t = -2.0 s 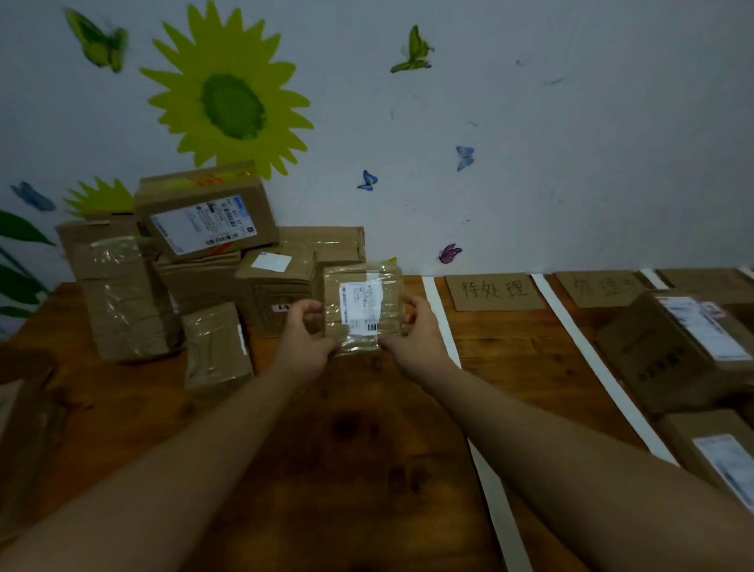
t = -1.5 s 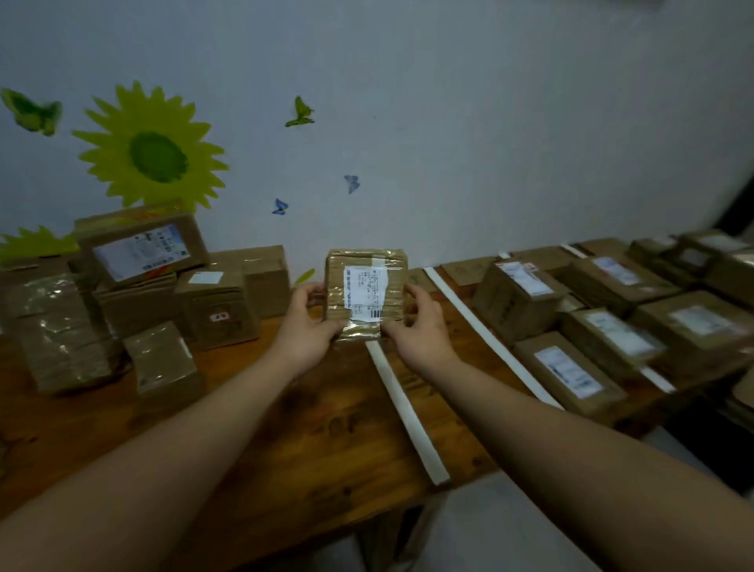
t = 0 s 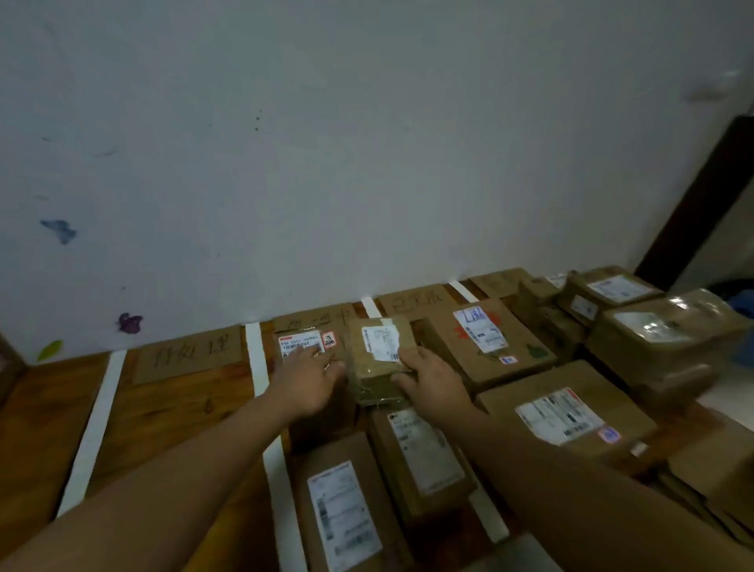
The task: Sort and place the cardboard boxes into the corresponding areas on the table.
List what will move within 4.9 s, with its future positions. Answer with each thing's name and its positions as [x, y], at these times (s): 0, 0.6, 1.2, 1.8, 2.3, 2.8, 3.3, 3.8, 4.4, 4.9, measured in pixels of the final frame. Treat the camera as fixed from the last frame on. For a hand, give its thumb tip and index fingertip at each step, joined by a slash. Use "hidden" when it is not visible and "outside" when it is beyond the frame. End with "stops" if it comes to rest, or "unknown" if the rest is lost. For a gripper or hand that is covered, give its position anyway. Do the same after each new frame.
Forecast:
cardboard box with blue scribble on its label: outside outside outside outside outside outside outside [26, 552] [292, 491] [347, 478]
left hand: [341, 359]/[337, 344] [344, 377]/[325, 341] outside outside outside outside outside outside [241, 528]/[248, 483] [342, 540]/[321, 473]
right hand: [392, 372]/[396, 347] [379, 367]/[379, 344] [48, 417]/[91, 372] outside outside outside outside outside [300, 511]/[327, 472] [371, 545]/[373, 496]

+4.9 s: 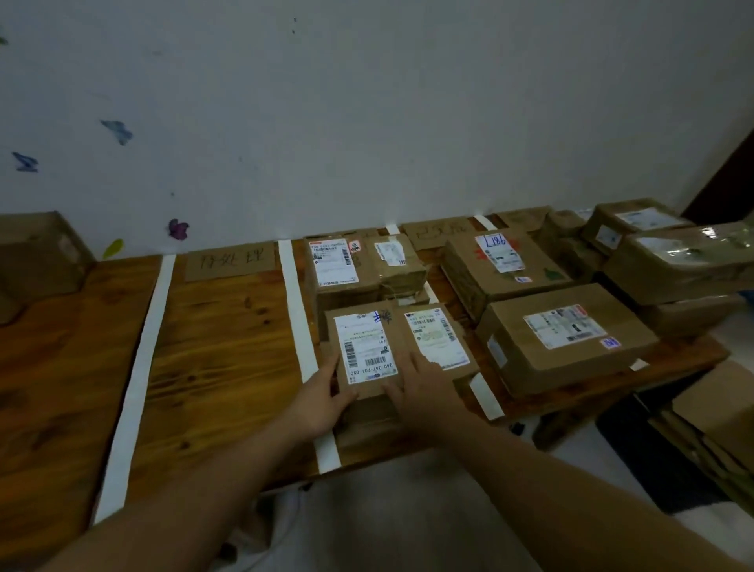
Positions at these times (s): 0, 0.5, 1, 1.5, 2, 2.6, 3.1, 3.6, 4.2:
cardboard box with yellow and red tape: outside outside outside outside outside outside outside [31, 287] [382, 305]
left hand: [361, 385]/[346, 339] [192, 353]/[166, 322] outside outside outside outside outside outside [362, 339]/[351, 288]
right hand: [384, 400]/[388, 368] [254, 326]/[277, 311] outside outside outside outside outside [26, 335]/[85, 274] [388, 373]/[419, 302]

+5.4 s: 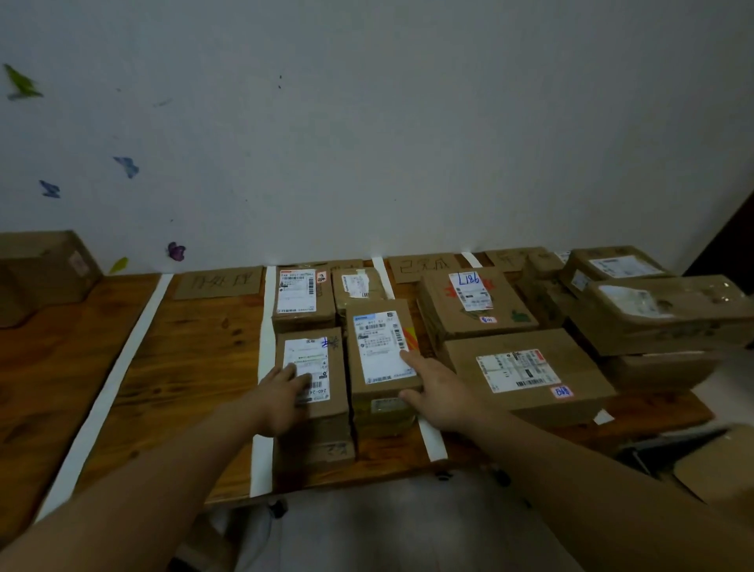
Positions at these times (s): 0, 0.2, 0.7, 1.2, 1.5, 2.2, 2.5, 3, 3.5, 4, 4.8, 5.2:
small cardboard box with torn white label: outside outside outside outside outside outside outside outside outside [8, 326] [156, 345] [195, 353]
left hand: [310, 408]/[310, 364] [313, 401]/[308, 360] [21, 368]/[4, 320] outside outside outside outside outside outside outside [103, 347]/[118, 317] [146, 378]/[164, 328]
right hand: [399, 388]/[401, 346] [372, 377]/[390, 334] [75, 330]/[125, 290] outside outside outside outside outside outside outside [97, 379]/[148, 324] [173, 369]/[199, 346]

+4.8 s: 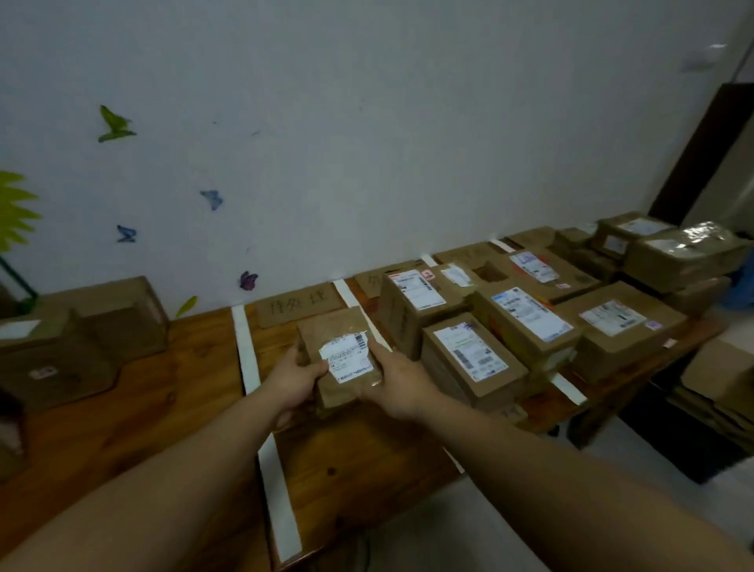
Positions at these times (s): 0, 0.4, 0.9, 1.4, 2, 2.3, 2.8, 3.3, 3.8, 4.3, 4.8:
small cardboard box with torn white label: [342, 356] [339, 364] [342, 328] stops
cardboard box with blue-cornered label and small white sticker: [47, 360] [47, 360] [47, 360] [47, 360] [47, 360] [38, 352] [52, 387] outside [130, 437] [344, 431] [371, 406]
left hand: [330, 361]/[313, 335] [342, 389]/[319, 345] [341, 342]/[328, 315] [172, 351]/[142, 334] outside outside outside outside [61, 492]/[60, 426] [330, 482]/[314, 424] [362, 450]/[355, 409]
right hand: [352, 386]/[364, 331] [348, 379]/[351, 355] [347, 338]/[352, 320] [236, 323]/[250, 305] [24, 356]/[53, 326] [39, 361]/[51, 323] [51, 357]/[78, 361] outside/[4, 387] [100, 539]/[152, 418] [365, 490]/[367, 418] [382, 433]/[382, 400]

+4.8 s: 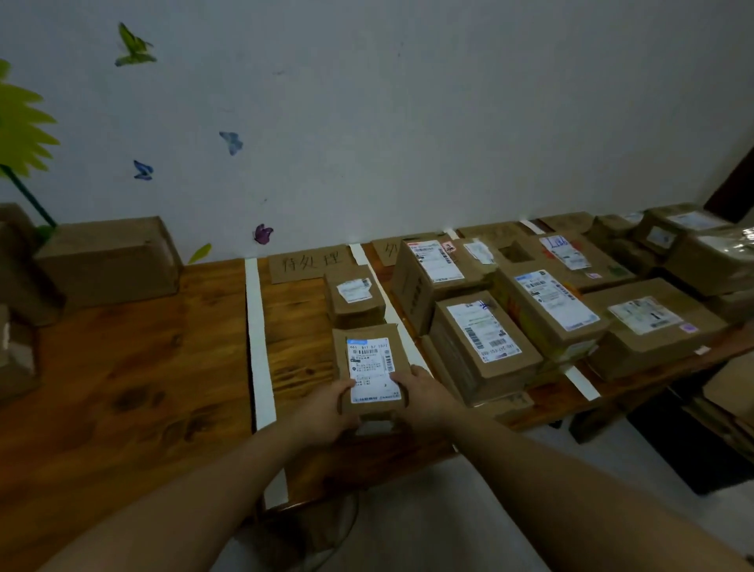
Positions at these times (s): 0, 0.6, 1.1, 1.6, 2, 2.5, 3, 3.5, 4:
wide cardboard box with clear tape seam: [112, 261] [112, 261] [112, 261] [112, 261] [112, 261] [117, 257] [111, 286] [69, 306] [144, 333]
left hand: [358, 417]/[356, 374] [344, 371]/[323, 338] outside outside outside [71, 251]/[62, 232] [30, 235]/[43, 268] outside [29, 322]/[41, 310]
right hand: [381, 402]/[385, 369] [380, 363]/[377, 337] [104, 352]/[134, 314] outside/[21, 289] [55, 269]/[80, 249] [106, 250]/[136, 244] [120, 233]/[147, 256] [80, 293]/[120, 300] [146, 350]/[223, 306]

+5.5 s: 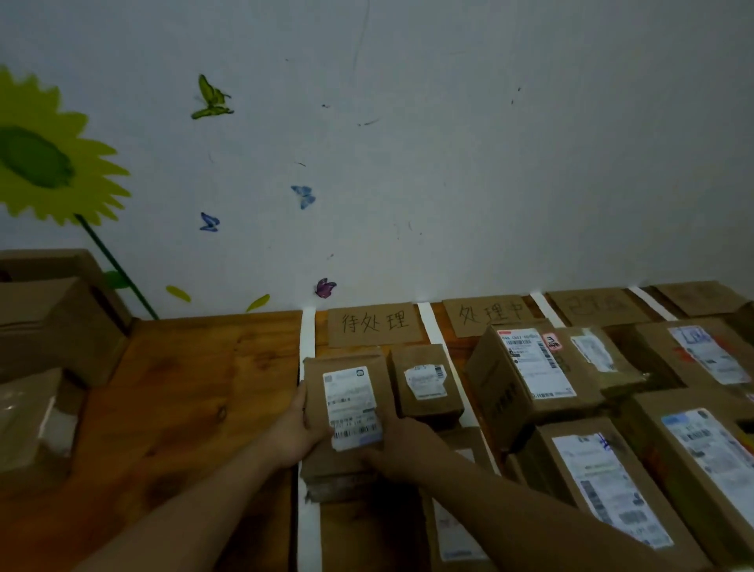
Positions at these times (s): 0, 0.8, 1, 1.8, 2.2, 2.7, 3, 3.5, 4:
narrow taped cardboard box with wraparound label: [35, 430] [35, 430] [35, 430] outside outside outside outside outside outside
left hand: [333, 426]/[304, 371] outside outside outside outside outside outside outside/[359, 561] [118, 570]/[116, 489]
right hand: [358, 450]/[370, 407] [59, 413]/[116, 374] outside/[34, 398] outside outside outside outside outside outside/[216, 509]

